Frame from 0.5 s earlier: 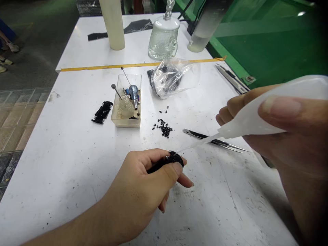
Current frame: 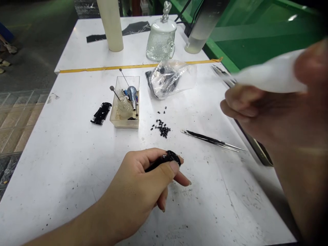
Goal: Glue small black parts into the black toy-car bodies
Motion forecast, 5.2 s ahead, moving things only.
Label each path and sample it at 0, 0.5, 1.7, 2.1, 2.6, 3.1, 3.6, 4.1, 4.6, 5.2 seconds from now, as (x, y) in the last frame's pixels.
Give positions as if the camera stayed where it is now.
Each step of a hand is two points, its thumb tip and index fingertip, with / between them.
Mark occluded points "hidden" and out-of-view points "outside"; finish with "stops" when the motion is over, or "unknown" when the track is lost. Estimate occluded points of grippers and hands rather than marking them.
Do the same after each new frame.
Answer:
black toy-car body: (162, 161) (165, 171) (157, 157) (157, 156) (156, 157) (141, 146) (147, 148) (148, 150) (148, 152) (157, 164)
white long-nozzle glue bottle: (274, 75) (186, 91) stops
black and silver tweezers: (211, 140) (211, 140) (202, 105) (200, 107) (201, 105) (221, 127) (215, 118) (222, 125) (222, 125) (242, 119)
tiny black plastic part: hidden hidden (163, 112) (163, 112) (163, 114) (151, 138) (162, 141) (161, 149) (162, 149) (169, 146)
left hand: (179, 159)/(185, 173) (185, 171)/(189, 181) (171, 157)/(176, 169) (168, 155)/(175, 165) (168, 154)/(174, 161) (154, 132)/(157, 130) (161, 135)/(166, 129) (165, 138)/(166, 129) (161, 140)/(166, 134) (173, 151)/(178, 161)
right hand: (278, 54)/(237, 90) (180, 95)/(187, 88) (176, 107)/(185, 106) (175, 109)/(183, 108) (176, 110)/(186, 106) (177, 133)/(197, 132) (197, 125)/(207, 116) (192, 138)/(207, 128) (194, 136)/(209, 129) (202, 132)/(219, 128)

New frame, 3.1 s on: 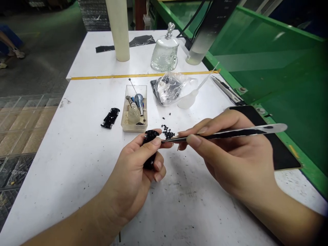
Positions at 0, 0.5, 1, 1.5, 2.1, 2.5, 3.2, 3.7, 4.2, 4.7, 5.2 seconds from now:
black toy-car body: (150, 149) (157, 151) (158, 153) (158, 155) (166, 166) (165, 167) (166, 168) (164, 169) stops
black and silver tweezers: (224, 134) (219, 126) (225, 132) (225, 132) (241, 128) (238, 135) (238, 139) (239, 140) (235, 142) stops
tiny black plastic part: (161, 141) (172, 144) (171, 152) (172, 152) (178, 149) (173, 153) (174, 155) (176, 156) (174, 157) (173, 158) hidden
left hand: (162, 137)/(165, 135) (170, 139)/(174, 134) (173, 142)/(173, 134) (170, 144)/(174, 138) (180, 154)/(185, 164) (179, 156)/(186, 165) (180, 158)/(186, 166) (175, 153)/(186, 168) (174, 153)/(186, 170) (171, 153)/(184, 171) (177, 152)/(185, 172)
right hand: (185, 138)/(203, 137) (204, 131)/(211, 124) (199, 142)/(211, 134) (200, 141)/(213, 135) (207, 138)/(222, 135) (204, 144)/(219, 142) (201, 148)/(221, 148) (200, 150)/(218, 150) (200, 150)/(216, 150) (198, 154)/(213, 151) (198, 154)/(214, 152)

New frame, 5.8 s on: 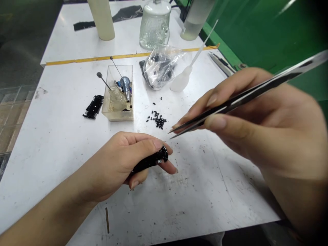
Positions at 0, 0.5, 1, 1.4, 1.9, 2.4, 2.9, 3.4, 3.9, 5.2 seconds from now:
black toy-car body: (150, 160) (149, 160) (149, 160) (140, 155) (138, 152) (139, 151) (142, 152) (141, 149) (147, 146) (173, 173)
thin metal applicator rod: (107, 84) (107, 84) (101, 87) hidden (216, 117) (200, 116) (119, 19) (111, 78) stops
black and silver tweezers: hidden (215, 127) (197, 143) (197, 143) (197, 143) (197, 143) (197, 143) (197, 143) (197, 143) hidden
left hand: (165, 139)/(173, 158) (164, 142)/(170, 159) (164, 148)/(170, 157) (156, 139)/(161, 148) (155, 132)/(163, 143) (155, 132)/(163, 143) (153, 133)/(162, 144) (151, 130)/(159, 139) (147, 123)/(164, 124) (162, 147)/(213, 178)
right hand: (202, 118)/(213, 106) (215, 134)/(215, 129) (107, 83)/(111, 78) unknown

